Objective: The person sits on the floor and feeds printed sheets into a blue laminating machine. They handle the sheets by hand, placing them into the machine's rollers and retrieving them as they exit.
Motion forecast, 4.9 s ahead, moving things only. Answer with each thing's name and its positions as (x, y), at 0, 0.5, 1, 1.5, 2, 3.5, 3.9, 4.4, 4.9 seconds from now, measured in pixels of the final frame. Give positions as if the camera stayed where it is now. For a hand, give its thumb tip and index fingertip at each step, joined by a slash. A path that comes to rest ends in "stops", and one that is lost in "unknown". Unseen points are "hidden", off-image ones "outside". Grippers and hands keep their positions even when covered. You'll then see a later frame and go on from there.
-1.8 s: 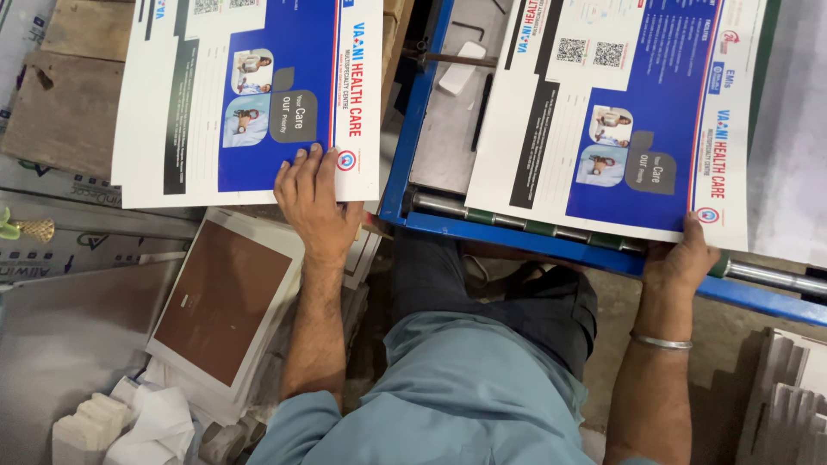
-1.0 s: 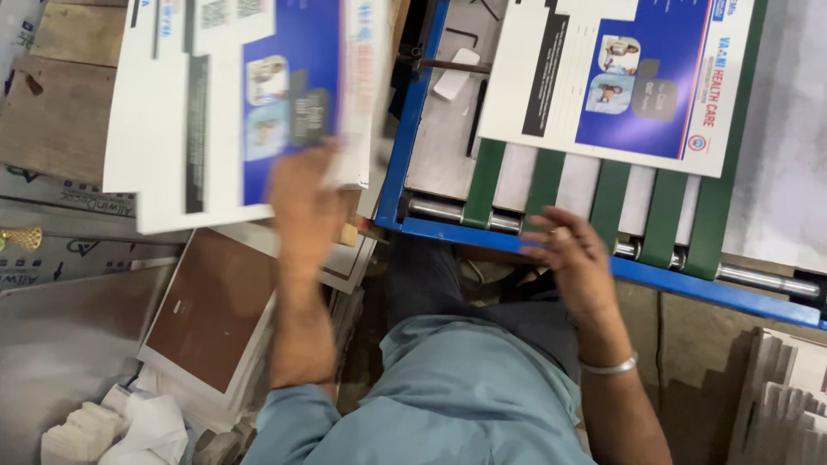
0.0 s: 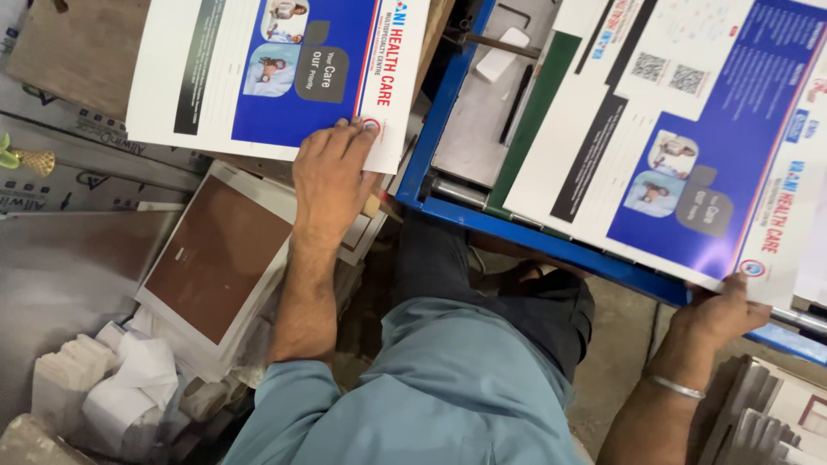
printed health care sheet: (685, 136) (651, 166) (661, 108) (677, 61) (677, 61) hidden hidden hidden hidden
printed health care sheet: (274, 58) (274, 58) (285, 33) (280, 28) (298, 48) (650, 165) (664, 109) (674, 74) (674, 74)
printed health care sheet: hidden hidden hidden hidden (150, 52) (293, 40) (291, 34) (290, 39) (416, 105)
left hand: (373, 166)/(371, 126) (375, 163)/(371, 130) (377, 160)/(368, 134) (359, 168)/(355, 131) (347, 161)/(351, 115) (358, 165)/(365, 127) (355, 166)/(365, 130) (357, 167)/(363, 127) (518, 259)/(523, 199)
right hand: (744, 269)/(757, 259) (678, 316)/(683, 302) (708, 248)/(713, 238) (694, 250)/(686, 244) (565, 233)/(554, 211) (688, 307)/(700, 294) (712, 241)/(726, 230) (694, 264)/(688, 254) (538, 221)/(528, 196)

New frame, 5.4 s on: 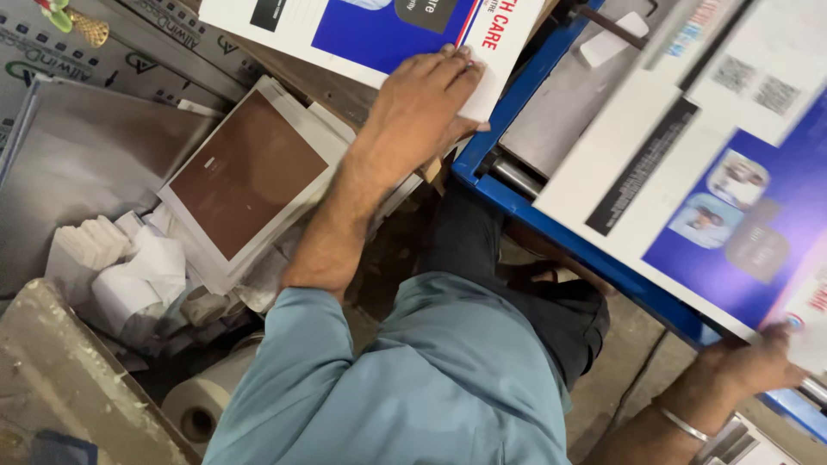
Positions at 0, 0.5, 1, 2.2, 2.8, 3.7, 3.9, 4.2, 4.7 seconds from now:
printed health care sheet: (717, 168) (739, 206) (746, 186) outside outside outside outside outside hidden
printed health care sheet: (375, 32) (385, 10) outside (462, 37) (707, 166) (681, 221) (695, 201) (713, 170) outside
left hand: (483, 128)/(477, 61) (456, 140)/(470, 92) (457, 130)/(455, 96) (485, 196)/(515, 152) (474, 182)/(465, 121) (431, 141)/(437, 105) (432, 141)/(435, 109) (431, 145)/(435, 114) (428, 151)/(437, 115)
right hand: (786, 317)/(817, 312) (731, 363)/(757, 353) (738, 345)/(756, 333) (585, 261)/(574, 230) (763, 321)/(784, 310) (703, 377)/(720, 368) (716, 351)/(736, 342) (719, 334)/(715, 325) (724, 424)/outside

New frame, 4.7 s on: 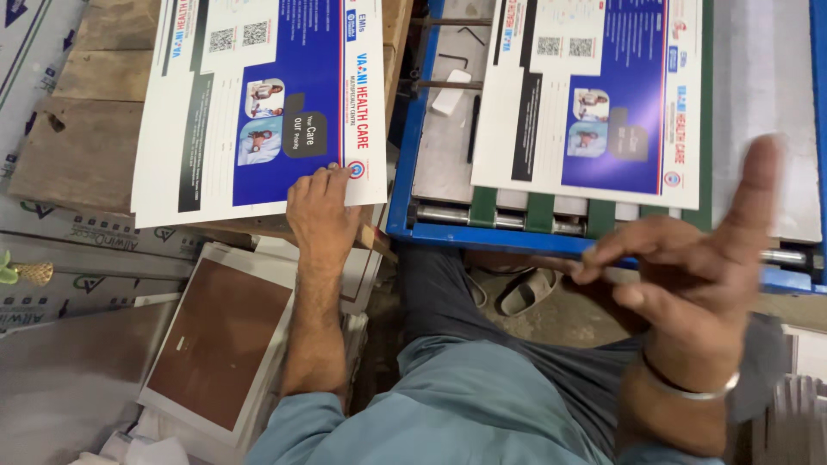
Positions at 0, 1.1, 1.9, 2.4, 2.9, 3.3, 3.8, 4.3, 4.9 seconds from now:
printed health care sheet: (265, 80) (470, 100) (618, 103) (625, 59) (640, 17) stops
printed health care sheet: hidden (232, 103) (275, 83) (277, 75) (278, 76) (261, 78) (441, 102) (621, 96) (608, 135)
printed health care sheet: hidden hidden hidden hidden hidden (272, 67) (272, 67) (272, 67) (317, 20)
left hand: (355, 200)/(346, 169) (459, 241)/(443, 191) (358, 172)/(353, 149) (359, 171)/(352, 153) (358, 173)/(350, 154) (306, 145)/(299, 128) (477, 232)/(468, 190) (360, 173)/(359, 138) (384, 189)/(367, 163)
right hand: (629, 286)/(747, 147) (592, 199)/(601, 176) (677, 263)/(689, 247) (676, 202)/(678, 192) (675, 227)/(672, 219) (616, 219)/(609, 210) (557, 190)/(553, 179) (726, 196)/(735, 181) (691, 270)/(702, 256)

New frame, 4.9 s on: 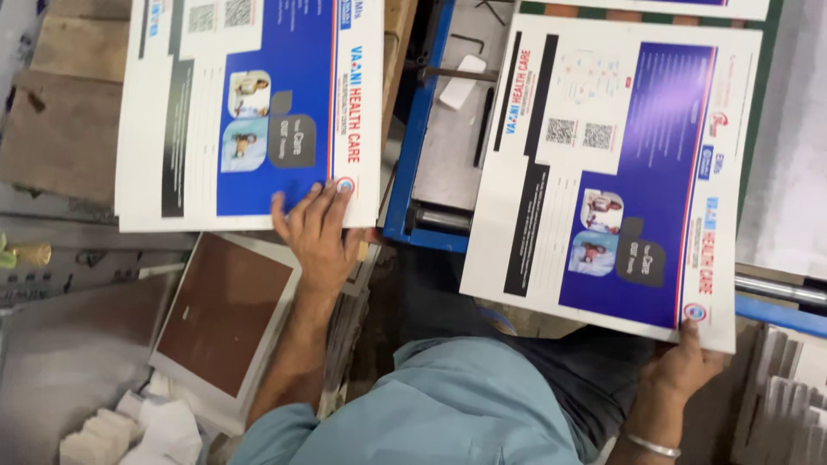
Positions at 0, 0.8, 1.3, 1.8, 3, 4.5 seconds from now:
printed health care sheet: (614, 174) (668, 35) (668, 35) (668, 35) (668, 35) hidden
printed health care sheet: (249, 90) (268, 48) (321, 48) (316, 53) (605, 81) (625, 31)
printed health care sheet: hidden hidden hidden hidden (221, 96) (238, 87)
left hand: (363, 219)/(344, 190) (363, 227)/(335, 194) (357, 221)/(326, 191) (349, 230)/(317, 198) (348, 207)/(318, 163) (312, 197)/(311, 158)
right hand: (691, 313)/(705, 299) (700, 269)/(699, 265) (759, 248)/(814, 251) (742, 254)/(791, 250) (696, 195)/(713, 181) (539, 219)/(527, 205)

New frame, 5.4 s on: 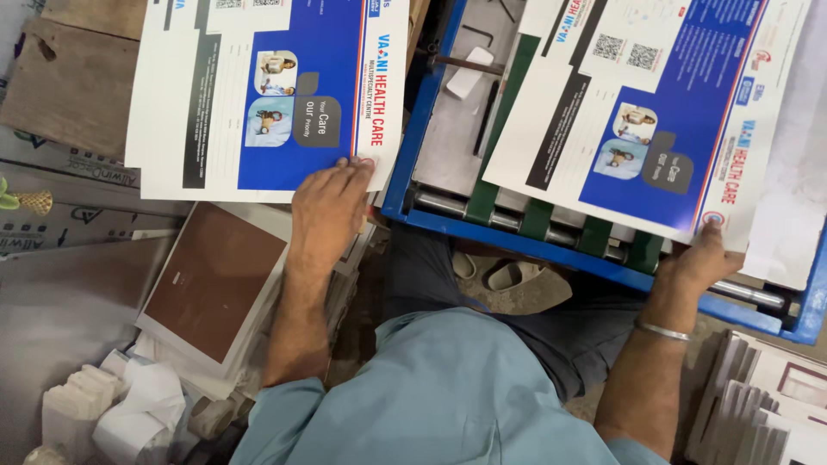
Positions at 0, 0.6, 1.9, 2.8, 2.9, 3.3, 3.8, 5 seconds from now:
printed health care sheet: (646, 97) (616, 160) (535, 32) (535, 32) (535, 32) (535, 32) hidden hidden
printed health care sheet: (269, 80) (290, 77) (419, 113) (646, 140) (634, 151) (608, 174) (620, 113) (679, 65)
printed health care sheet: hidden hidden (265, 93) (265, 93) (265, 93) (270, 74) (275, 67) (448, 114)
left hand: (362, 190)/(367, 160) (355, 189)/(361, 160) (472, 258)/(466, 203) (363, 196)/(358, 163) (362, 198)/(359, 162) (356, 185)/(345, 152) (353, 183)/(348, 160) (464, 248)/(456, 197)
right hand: (714, 220)/(730, 214) (665, 287)/(677, 278) (531, 216)/(532, 198) (690, 270)/(701, 256) (681, 281)/(694, 266) (653, 306)/(665, 296) (675, 239)/(681, 232) (560, 215)/(562, 196)

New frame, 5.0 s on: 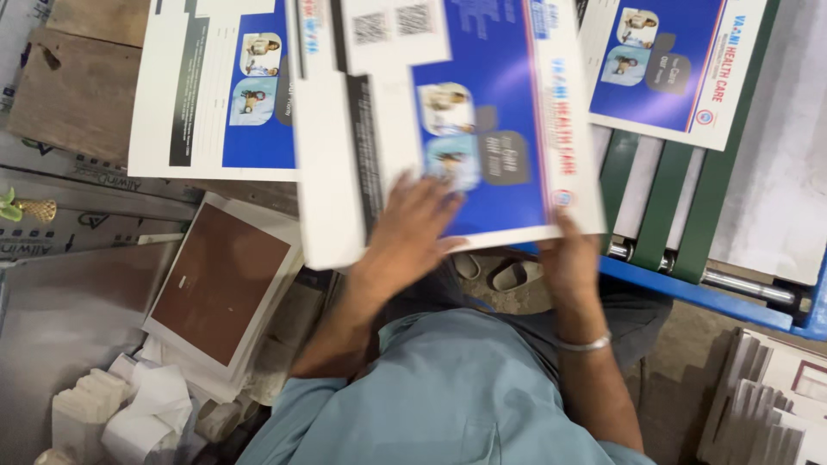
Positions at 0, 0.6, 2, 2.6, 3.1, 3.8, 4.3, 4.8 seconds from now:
printed health care sheet: (446, 110) (638, 113) (629, 78) (629, 78) (629, 78) (629, 78) hidden hidden
printed health care sheet: (217, 78) (217, 78) (273, 76) (361, 103) (554, 121) (606, 168) (611, 136) (618, 97)
left hand: (465, 244)/(456, 193) (365, 189)/(357, 149) (351, 190)/(352, 163) (453, 222)/(457, 182) (381, 187)/(355, 140) (349, 181)/(348, 150) (354, 189)/(353, 158) (353, 190)/(351, 158)
right hand: (559, 210)/(561, 191) (701, 245)/(714, 234) (680, 240)/(667, 238) (511, 241)/(496, 215) (660, 223)/(675, 208) (667, 300)/(678, 289) (676, 263)/(690, 251) (671, 238)/(665, 232)

